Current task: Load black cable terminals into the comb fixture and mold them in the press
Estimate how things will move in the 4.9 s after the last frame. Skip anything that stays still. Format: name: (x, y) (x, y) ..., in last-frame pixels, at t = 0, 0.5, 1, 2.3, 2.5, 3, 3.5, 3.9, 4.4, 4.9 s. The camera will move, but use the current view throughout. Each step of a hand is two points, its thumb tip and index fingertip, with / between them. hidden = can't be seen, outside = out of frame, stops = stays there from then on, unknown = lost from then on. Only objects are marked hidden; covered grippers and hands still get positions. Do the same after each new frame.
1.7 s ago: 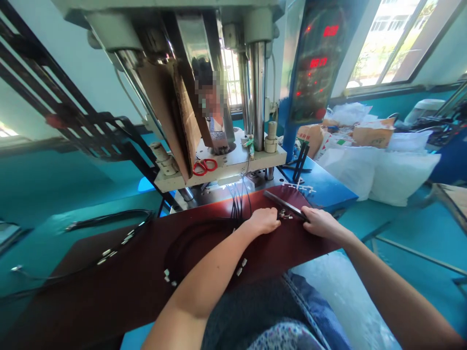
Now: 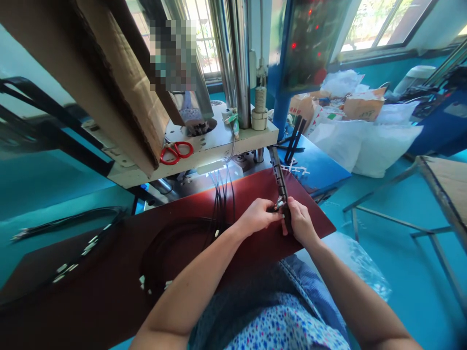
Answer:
metal comb fixture bar: (281, 190) (276, 189) (282, 190) (279, 191) (280, 191) (280, 191) (277, 192) (277, 192) (276, 193) (272, 194)
left hand: (286, 214)/(276, 218) (283, 211)/(276, 216) (281, 209)/(274, 215) (275, 198)/(273, 204) (272, 195)/(269, 204) (279, 203)/(274, 209) (279, 203)/(273, 209) (271, 198)/(269, 198) (269, 194)/(268, 202) (269, 194)/(266, 204)
right hand: (288, 197)/(279, 208) (284, 199)/(280, 212) (289, 200)/(283, 211) (285, 200)/(279, 209) (287, 200)/(279, 194) (285, 199)/(278, 191) (283, 201)/(276, 192) (281, 201)/(275, 192) (281, 201)/(275, 193) (276, 203)/(271, 193)

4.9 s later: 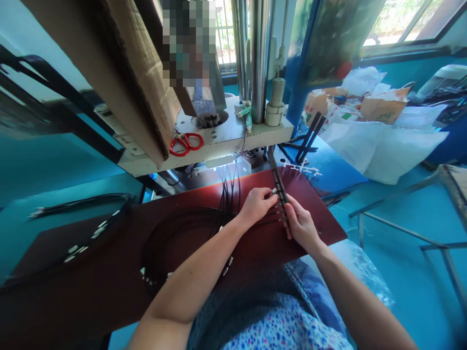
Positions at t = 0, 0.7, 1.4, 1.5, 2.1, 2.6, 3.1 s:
left hand: (279, 194)/(275, 204) (278, 186)/(272, 195) (259, 172)/(260, 177) (259, 172)/(261, 180) (270, 183)/(266, 189) (258, 173)/(255, 175) (267, 182)/(265, 187)

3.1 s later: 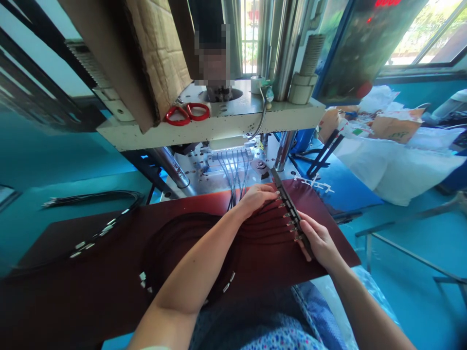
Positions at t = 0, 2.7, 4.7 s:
metal comb fixture bar: (291, 213) (281, 215) (281, 215)
black cable bundle with white tags: (191, 223) (177, 221) (177, 221)
black cable bundle with white tags: (234, 198) (231, 209) (244, 214)
metal comb fixture bar: (228, 154) (217, 152) (238, 152)
left hand: (279, 196)/(276, 200) (238, 176)/(240, 174) (253, 179)/(263, 184)
right hand: (301, 221)/(291, 211) (234, 150)/(235, 155) (259, 138)/(257, 146)

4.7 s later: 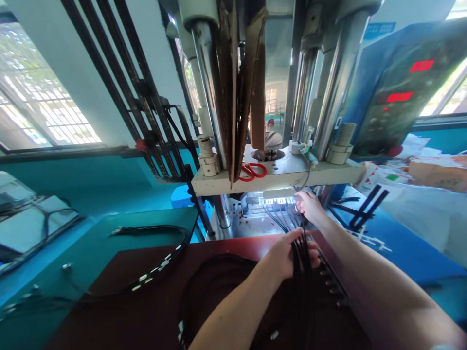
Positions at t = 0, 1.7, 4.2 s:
black cable bundle with white tags: (219, 267) hidden (244, 258)
black cable bundle with white tags: (301, 267) outside hidden
metal comb fixture bar: (279, 199) (340, 256) (340, 256)
left hand: (300, 228)/(312, 234) (109, 251)/(112, 251) (264, 209)/(261, 205)

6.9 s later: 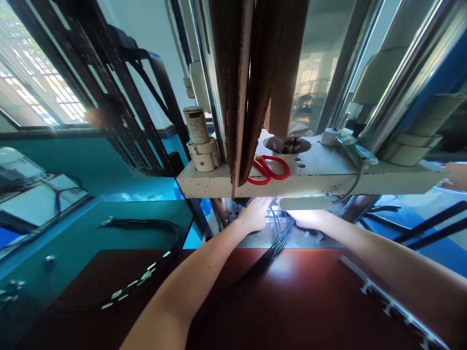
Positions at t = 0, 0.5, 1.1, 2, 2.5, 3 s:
black cable bundle with white tags: (250, 273) (245, 273) (224, 314) (269, 272) (262, 272) (263, 272)
left hand: (264, 214)/(275, 200) (270, 218)/(276, 207) (315, 279)/(311, 293) (310, 224)/(308, 214) (302, 227)/(301, 216) (301, 227)/(301, 216)
right hand: (291, 211)/(280, 207) (307, 212)/(294, 206) (340, 225)/(329, 229) (300, 199)/(302, 200) unknown

